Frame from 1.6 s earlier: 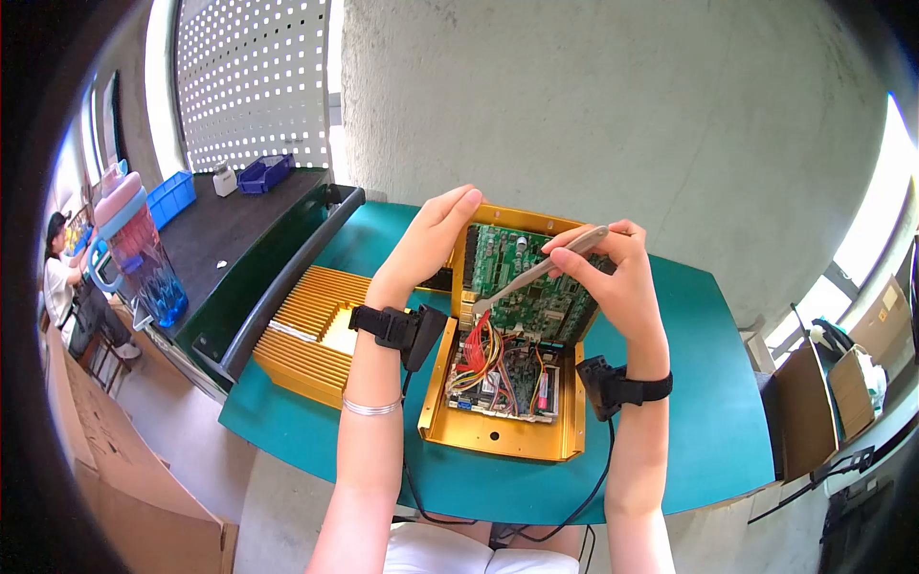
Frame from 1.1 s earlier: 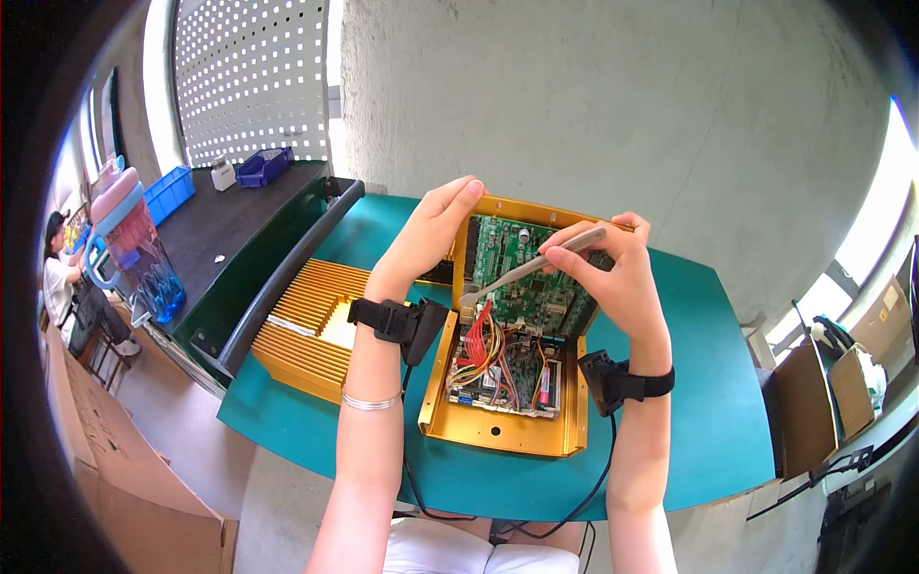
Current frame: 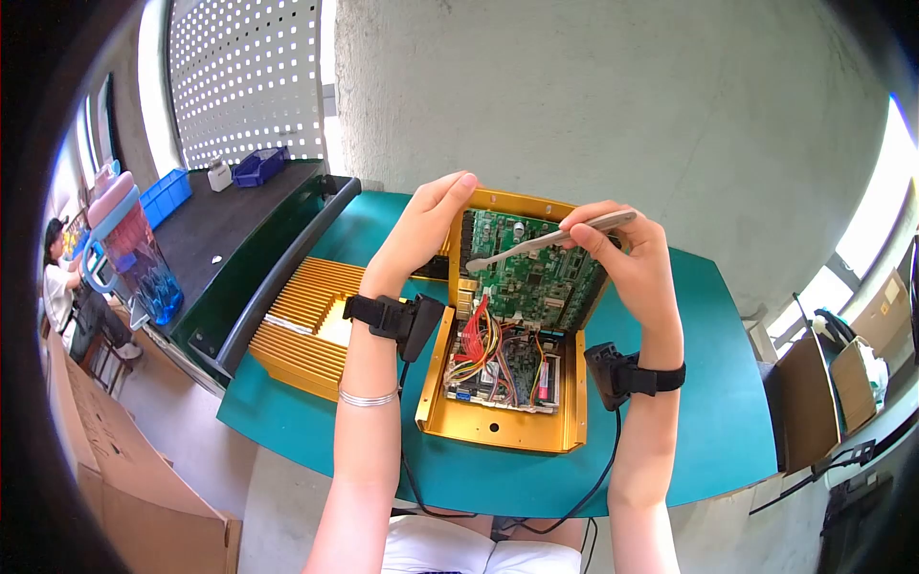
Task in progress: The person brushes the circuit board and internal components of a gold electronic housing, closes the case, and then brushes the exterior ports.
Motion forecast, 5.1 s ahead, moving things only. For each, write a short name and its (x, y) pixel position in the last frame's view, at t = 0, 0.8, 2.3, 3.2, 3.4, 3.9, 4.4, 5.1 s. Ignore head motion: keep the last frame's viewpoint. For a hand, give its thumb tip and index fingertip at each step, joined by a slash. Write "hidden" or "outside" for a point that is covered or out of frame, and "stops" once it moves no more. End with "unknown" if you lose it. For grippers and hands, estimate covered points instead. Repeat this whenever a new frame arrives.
grey toothbrush-style brush: (546, 240) (572, 230) (537, 246) (534, 258) (532, 257) (523, 259) (528, 272) (519, 251)
left hand: (474, 177)/(465, 204) (473, 178)/(470, 207) (469, 177)/(469, 205) (471, 175)/(481, 200) stops
right hand: (571, 226)/(564, 229) (614, 204)/(602, 204) (551, 232)/(552, 236) (544, 244)/(548, 243) (540, 244)/(545, 243) (534, 249)/(540, 246) (538, 264)/(544, 258) (530, 244)/(534, 239)

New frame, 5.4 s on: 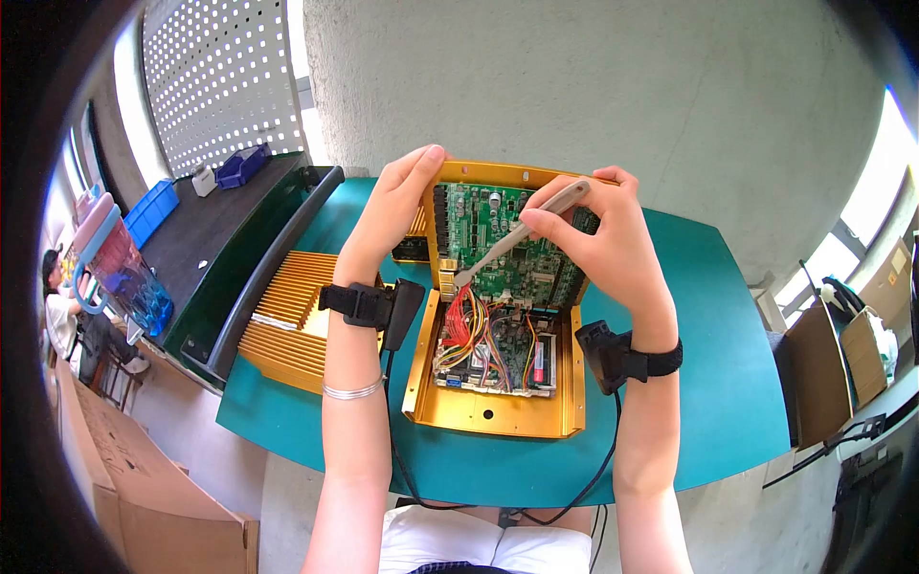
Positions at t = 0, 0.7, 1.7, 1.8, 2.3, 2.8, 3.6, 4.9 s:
grey toothbrush-style brush: (520, 232) (520, 248) (626, 264) (620, 266) (552, 270) (579, 277) (650, 229) (632, 231)
right hand: (526, 217)/(530, 217) (527, 233)/(532, 233) (640, 251)/(644, 250) (625, 250)/(628, 250) (559, 259)/(565, 259) (582, 265)/(592, 265) (658, 207)/(667, 206) (643, 188)/(641, 206)

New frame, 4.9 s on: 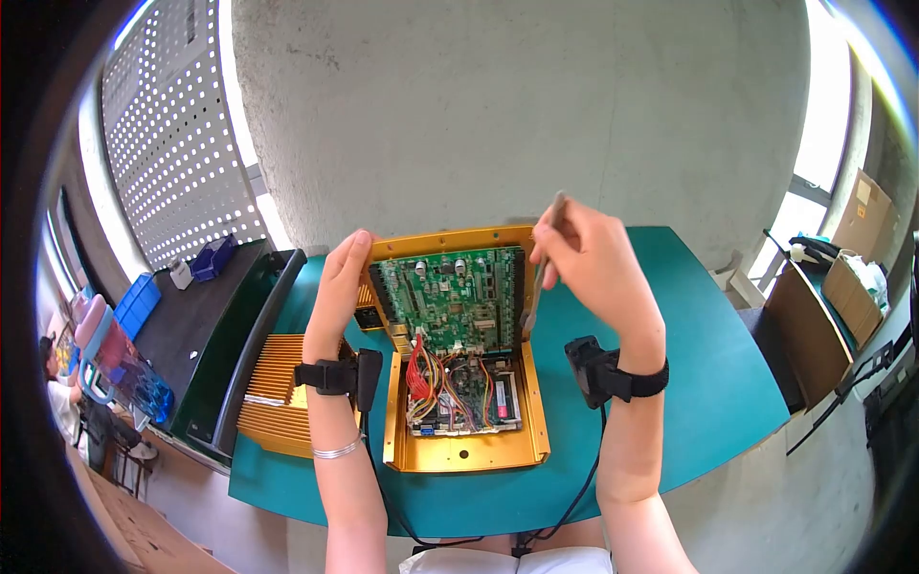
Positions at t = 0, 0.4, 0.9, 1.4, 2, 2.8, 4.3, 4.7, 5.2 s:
grey toothbrush-style brush: (541, 267) (576, 224) (612, 198) (573, 222) (597, 208) (541, 255) (537, 248) (524, 275) (517, 299)
right hand: (542, 226)/(546, 242) (587, 180)/(580, 194) (658, 161)/(643, 169) (584, 178)/(581, 193) (616, 172)/(606, 181) (547, 213)/(552, 227) (539, 217)/(546, 227) (519, 248)/(528, 256) (512, 283)/(521, 287)

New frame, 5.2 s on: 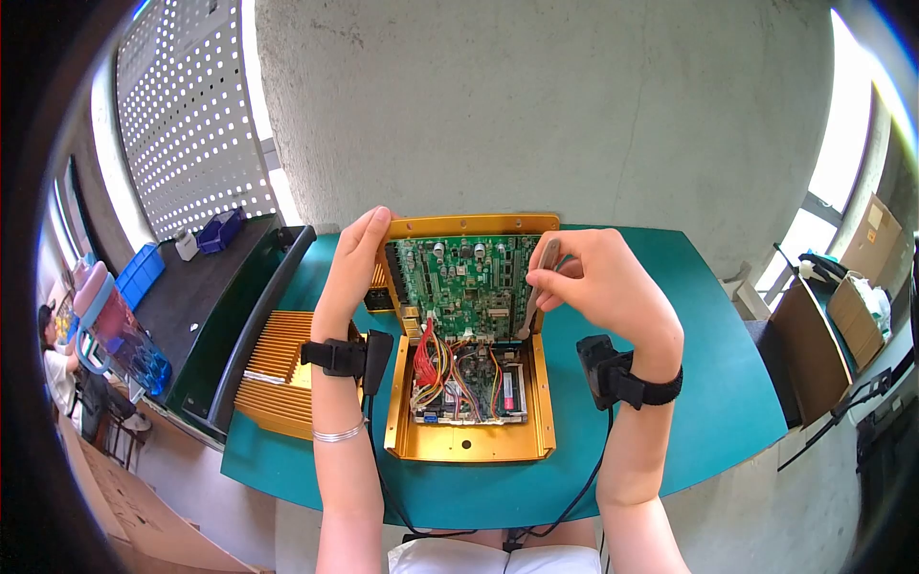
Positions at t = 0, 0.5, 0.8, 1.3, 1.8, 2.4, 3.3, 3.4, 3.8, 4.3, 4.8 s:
grey toothbrush-style brush: (537, 290) (505, 293) (514, 298) (536, 294) (576, 268) (526, 247) (552, 255) (549, 259) (515, 294) (516, 293) (542, 296)
right hand: (533, 273)/(542, 278) (502, 278)/(512, 281) (507, 281)/(519, 284) (531, 276)/(541, 281) (574, 237)/(582, 251) (535, 223)/(533, 232) (556, 224)/(558, 237) (549, 234)/(551, 244) (512, 277)/(516, 283) (512, 277)/(521, 282) (542, 276)/(547, 283)

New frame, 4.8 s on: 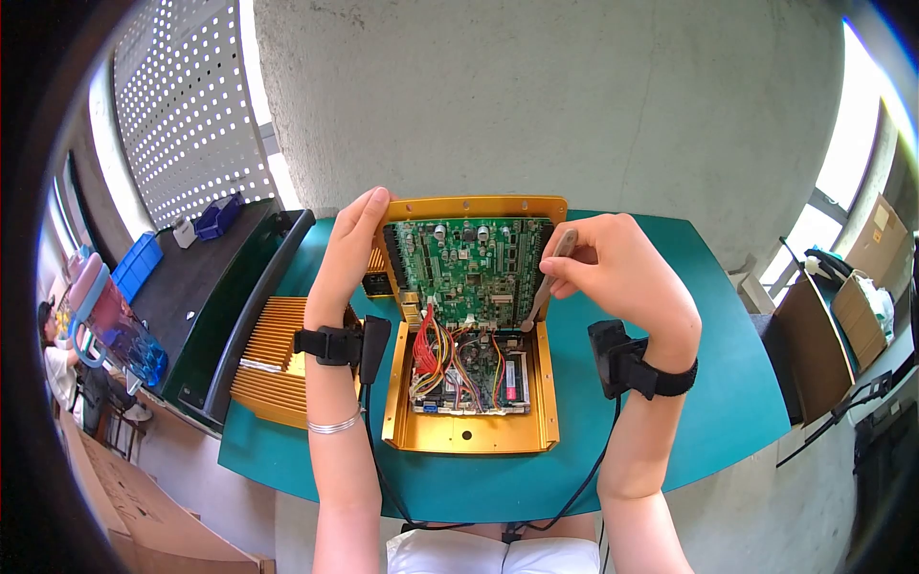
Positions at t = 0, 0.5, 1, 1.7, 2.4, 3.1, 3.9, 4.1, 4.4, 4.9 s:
grey toothbrush-style brush: (549, 283) (580, 273) (565, 276) (562, 280) (560, 279) (550, 274) stops
right hand: (549, 261)/(553, 269) (584, 250)/(584, 257) (565, 262)/(569, 262) (571, 270)/(569, 270) (567, 271)/(567, 270) (552, 269)/(557, 273) stops

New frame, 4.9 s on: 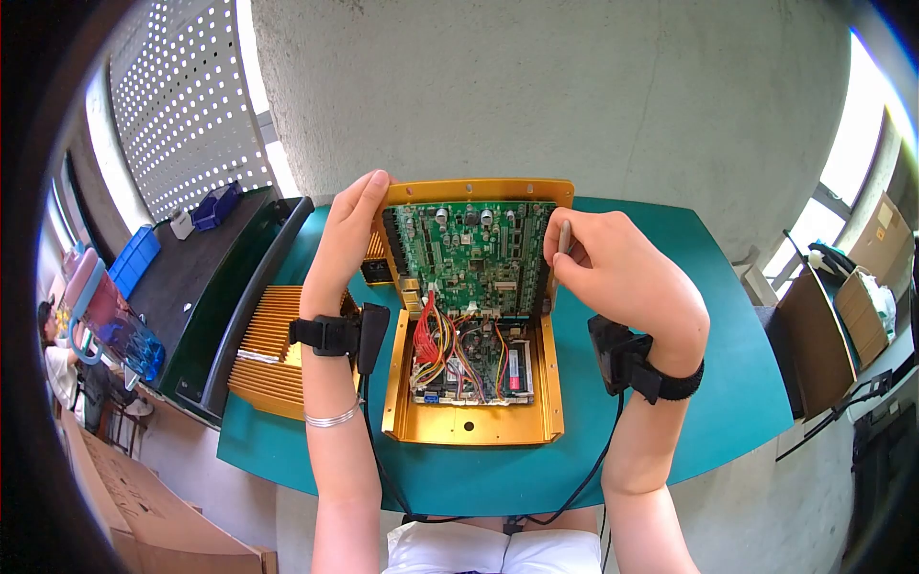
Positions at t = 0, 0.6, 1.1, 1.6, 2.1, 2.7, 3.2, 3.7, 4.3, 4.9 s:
grey toothbrush-style brush: (560, 257) (559, 257) (558, 257) (556, 257) (555, 258) (546, 258) (584, 276) (535, 265) (504, 196) (486, 232)
left hand: (383, 172)/(395, 200) (382, 175)/(394, 201) (379, 173)/(396, 196) (380, 173)/(396, 200) (378, 173)/(395, 195) (384, 172)/(385, 202) (378, 181)/(402, 188) (369, 186)/(394, 191) (378, 180)/(393, 190) (374, 178)/(388, 195)
right hand: (562, 255)/(567, 256) (563, 252)/(563, 255) (561, 254)/(563, 256) (560, 253)/(562, 255) (560, 253)/(562, 259) (545, 251)/(552, 254) (620, 229)/(611, 243) (590, 216)/(576, 218) (567, 149)/(564, 153) (496, 195)/(508, 195)

